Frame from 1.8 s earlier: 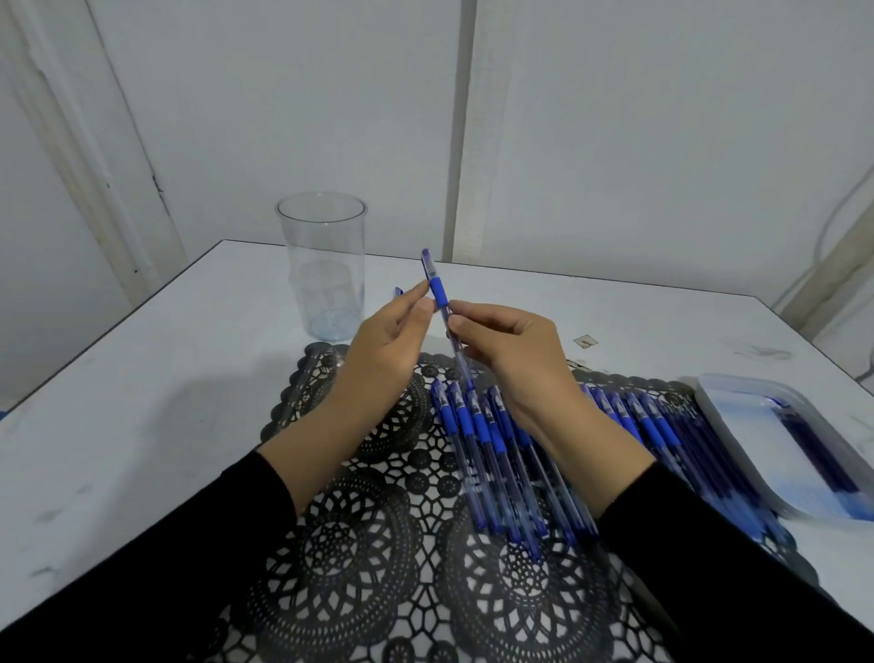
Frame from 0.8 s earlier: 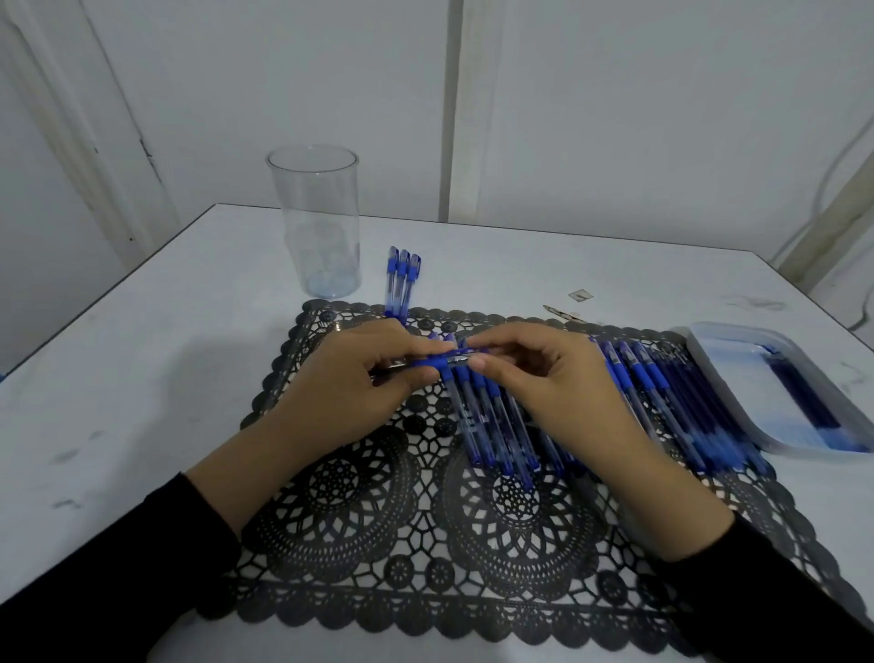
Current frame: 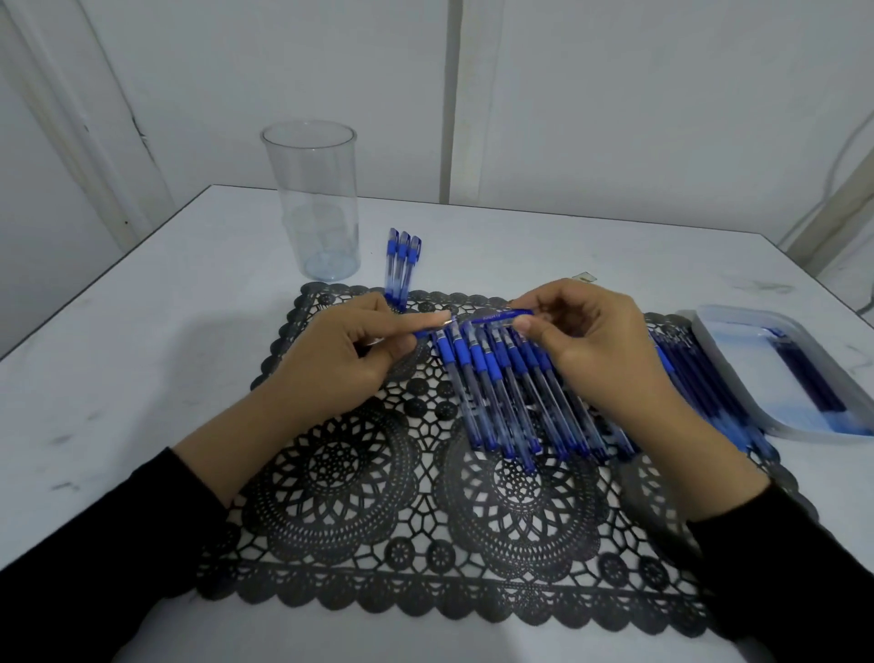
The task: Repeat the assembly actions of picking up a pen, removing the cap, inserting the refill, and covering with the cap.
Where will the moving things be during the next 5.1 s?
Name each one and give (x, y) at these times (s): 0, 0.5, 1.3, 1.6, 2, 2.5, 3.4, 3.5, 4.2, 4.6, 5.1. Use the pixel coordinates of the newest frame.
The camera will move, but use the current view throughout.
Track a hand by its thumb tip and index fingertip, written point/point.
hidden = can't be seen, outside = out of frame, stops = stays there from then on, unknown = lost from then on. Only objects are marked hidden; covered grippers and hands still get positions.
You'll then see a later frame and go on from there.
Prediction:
blue gel pen: (417, 335) (394, 311) (424, 339) (420, 341) (423, 350) (420, 354) (394, 339) (396, 339) (411, 346) stops
clear pen cap with blue clip: (503, 317) (439, 353) (433, 361) stops
small silver pen tip cone: (447, 324) (418, 301) (449, 334) (447, 336) (452, 346) (452, 350) (448, 376) (439, 385) hidden hidden hidden
left hand: (405, 337)/(442, 295) (398, 319)/(402, 295) (426, 349)/(430, 319) (421, 346)/(428, 324) (421, 355)/(428, 327) (418, 360)/(426, 332) (395, 345)/(399, 319) (394, 345)/(400, 319) (410, 353)/(414, 325) (412, 355)/(418, 327) (410, 352)/(416, 318)
right hand: (516, 320)/(514, 311) (444, 359)/(436, 345) (448, 326)/(454, 345) (449, 331)/(452, 329) (451, 343)/(451, 347) (449, 352)/(448, 341) (457, 375)/(449, 367) (449, 388)/(437, 382) (451, 361)/(453, 343) (447, 353)/(454, 330) (473, 340)/(475, 331)

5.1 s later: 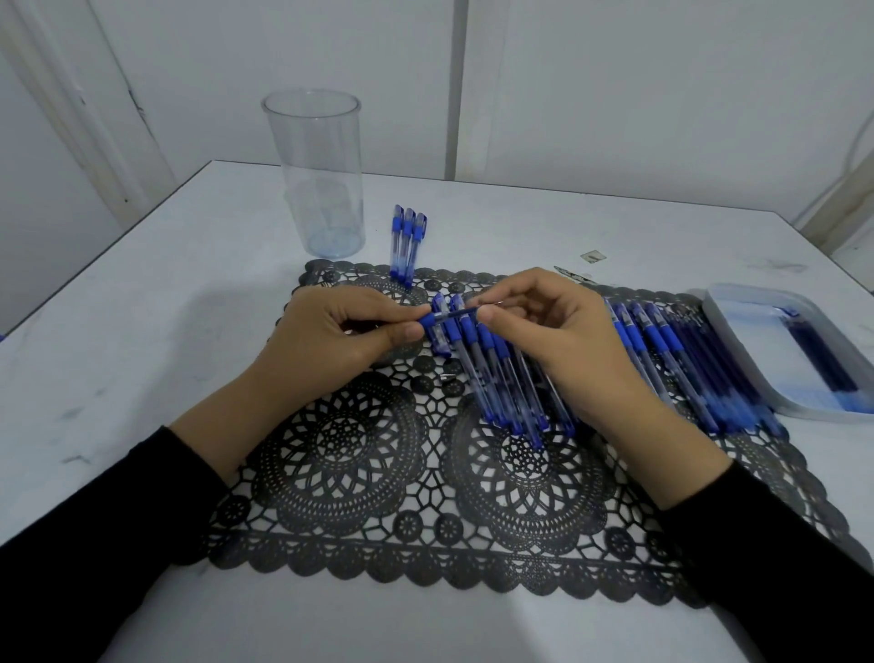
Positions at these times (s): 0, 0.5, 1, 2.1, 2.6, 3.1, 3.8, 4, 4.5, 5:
blue gel pen: (422, 321) (424, 309) (537, 297) (684, 307) (719, 320) (712, 313) (691, 289) (619, 270) (468, 286) (472, 308)
blue ink refill: (460, 312) (488, 284) (685, 247) hidden hidden hidden hidden hidden hidden hidden
blue ink refill: hidden hidden hidden hidden hidden (801, 330) (783, 312) (729, 284) (577, 264) (595, 256)
left hand: (417, 328)/(423, 293) (421, 318)/(425, 287) (534, 310)/(543, 282) (690, 311)/(689, 298) (720, 324)/(724, 309) (715, 316)/(717, 305) (687, 292)/(696, 278) (610, 282)/(619, 255) (458, 298)/(464, 270) (464, 318)/(469, 289)
right hand: (482, 316)/(483, 307) (541, 276)/(539, 263) (755, 210)/(759, 199) (805, 305)/(785, 298) (818, 349)/(806, 350) (810, 350)/(781, 347) (784, 300)/(777, 286) (725, 267)/(727, 242) (574, 266)/(561, 245) (613, 251)/(617, 245)

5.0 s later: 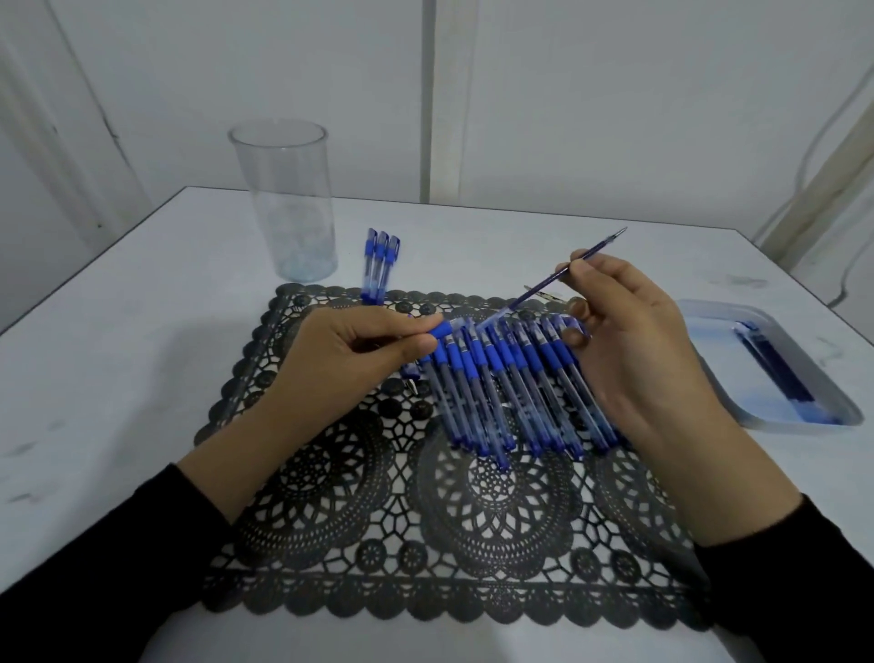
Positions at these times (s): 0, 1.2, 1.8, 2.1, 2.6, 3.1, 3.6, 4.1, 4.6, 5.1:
blue gel pen: (436, 331) (442, 339) (434, 327) (438, 334) (438, 342) (371, 339) (359, 345) (364, 351) (379, 361) (380, 357)
blue ink refill: (553, 278) (538, 285) (484, 304) (471, 322) (461, 332) (393, 332) (381, 336) (391, 341) hidden hidden
small silver pen tip cone: (412, 387) (412, 387) (412, 387) (412, 387) (409, 386) (405, 385) (402, 384) (422, 332) (401, 359) (400, 351)
left hand: (427, 341)/(433, 311) (433, 349)/(444, 316) (427, 337)/(433, 305) (431, 342)/(437, 310) (432, 350)/(440, 319) (368, 352)/(374, 320) (355, 353)/(362, 325) (359, 360)/(369, 329) (372, 372)/(379, 339) (375, 367)/(383, 331)
right hand: (570, 272)/(573, 267) (562, 271)/(568, 269) (528, 289)/(526, 284) (498, 317)/(484, 317) (472, 339)/(471, 327) (408, 385)/(406, 375) (408, 382)/(400, 379) (439, 325)/(425, 322) (419, 341)/(404, 343) (405, 339)/(408, 356)

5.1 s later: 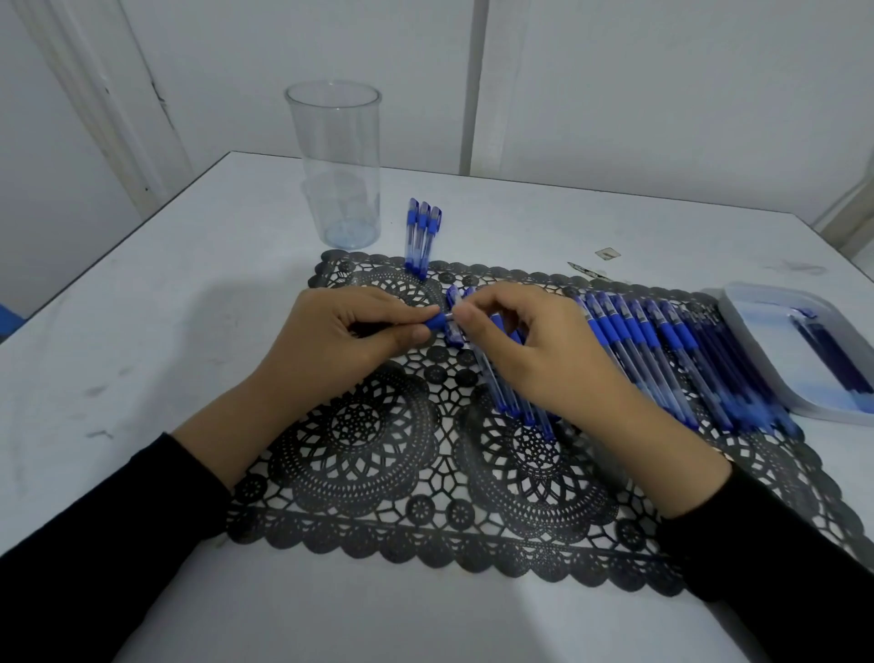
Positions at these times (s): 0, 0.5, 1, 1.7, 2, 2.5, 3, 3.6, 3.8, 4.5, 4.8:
blue gel pen: (432, 323) (432, 324) (432, 322) (430, 325) (392, 292) (394, 298) (402, 307) (409, 308) (409, 308) (412, 302) (415, 305)
clear pen cap with blue clip: (453, 336) (453, 336) (453, 336) (453, 336) (453, 336) (447, 329) (458, 282) (464, 280) (464, 282) (445, 289) (446, 295)
small silver pen tip cone: (456, 316) (458, 318) (461, 316) (456, 319) (415, 280) (417, 287) (428, 297) (435, 298) (434, 299) hidden hidden
left hand: (427, 331)/(434, 298) (425, 332)/(432, 298) (424, 331)/(431, 299) (423, 333)/(430, 301) (388, 300)/(394, 275) (390, 307)/(395, 280) (398, 320)/(402, 292) (406, 321)/(406, 294) (407, 320)/(409, 292) (409, 312)/(406, 288) (412, 314)/(412, 293)
right hand: (459, 305)/(459, 323) (468, 316)/(459, 308) (458, 323)/(454, 296) (453, 320)/(449, 314) (447, 323)/(449, 285) (449, 330)/(436, 308) (486, 270)/(468, 271) (500, 263)/(481, 269) (499, 266)/(480, 272) (457, 290)/(455, 270) (455, 295)/(453, 274)

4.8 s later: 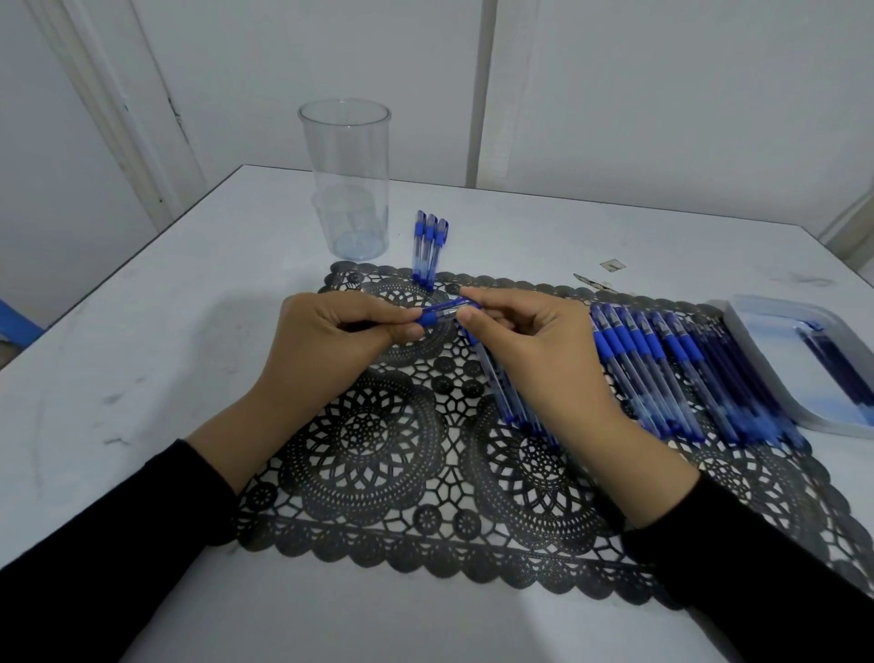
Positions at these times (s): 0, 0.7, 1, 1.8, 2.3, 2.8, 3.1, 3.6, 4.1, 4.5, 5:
blue gel pen: (423, 317) (470, 326) (455, 371) (455, 364) (463, 356) stops
blue gel pen: (436, 254) (436, 254) (436, 254) (436, 254) (436, 249) (444, 251) (444, 264) (463, 254) (464, 223) (476, 243) (485, 309)
clear pen cap with blue clip: (453, 308) (488, 253) (450, 298) (442, 311) (443, 317) (443, 317) (443, 317) (443, 317) (443, 317) (443, 317) hidden
clear pen cap with blue clip: (442, 226) (442, 226) (442, 226) (442, 226) (443, 218) (453, 220) (456, 221) (460, 222) (454, 156) (513, 215) (528, 304)
left hand: (420, 326)/(420, 305) (392, 304)/(403, 275) (394, 325)/(397, 285) (396, 315)/(401, 284) (421, 269)/(427, 236) (419, 273)/(424, 239) (418, 273)/(425, 241) (417, 275)/(423, 242) (456, 211)/(478, 196) (464, 255)/(480, 230) (480, 313)/(500, 286)
right hand: (462, 307)/(460, 287) (500, 239)/(490, 225) (450, 280)/(441, 280) (445, 288)/(438, 291) (443, 247)/(434, 238) (440, 244)/(440, 246) (442, 246)/(451, 248) (465, 249)/(460, 244) (465, 239)/(465, 214) (538, 248)/(534, 227) (532, 308)/(526, 295)

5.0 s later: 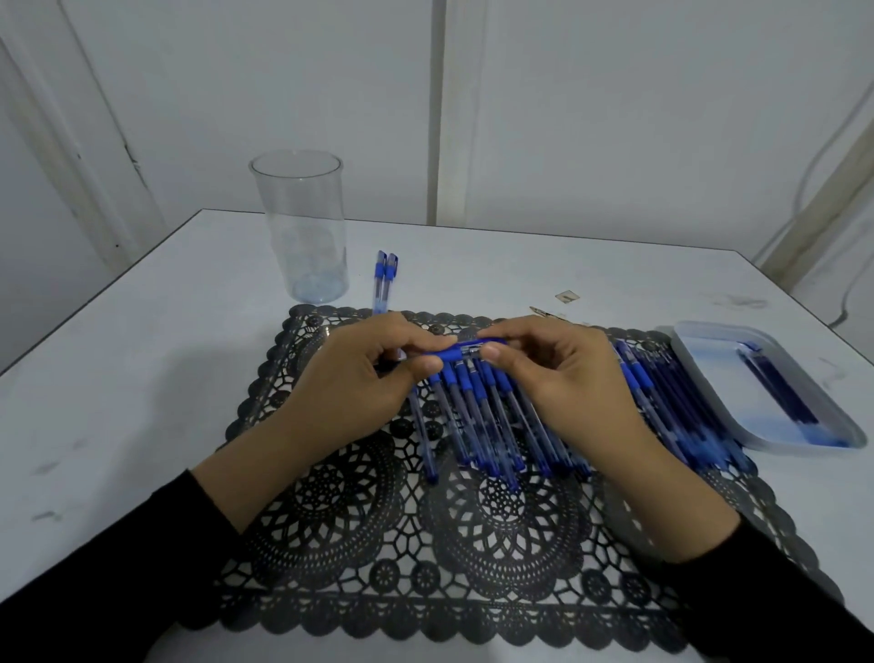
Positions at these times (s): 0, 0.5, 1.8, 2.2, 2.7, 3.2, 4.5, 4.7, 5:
blue gel pen: (434, 355) (425, 363) (357, 356) (360, 361) (384, 382) (384, 380) (380, 389) (380, 389) (371, 375)
clear pen cap with blue clip: (477, 347) (467, 354) (403, 393) (402, 394) (407, 406) stops
small silver pen tip cone: hidden hidden (386, 341) (390, 347) (414, 370) (420, 370) (416, 379) (415, 378) (437, 377)
left hand: (434, 355)/(451, 329) (420, 360)/(449, 317) (357, 359)/(361, 335) (364, 365)/(367, 340) (380, 385)/(389, 357) (379, 381)/(388, 357) (379, 387)/(388, 362) (378, 387)/(388, 363) (369, 375)/(376, 352)
right hand: (483, 350)/(477, 337) (472, 355)/(466, 342) (415, 407)/(408, 389) (407, 392)/(411, 397) (413, 357)/(415, 370) (403, 385)/(411, 364) (416, 380)/(415, 364) (419, 376)/(414, 374) (437, 381)/(435, 374)

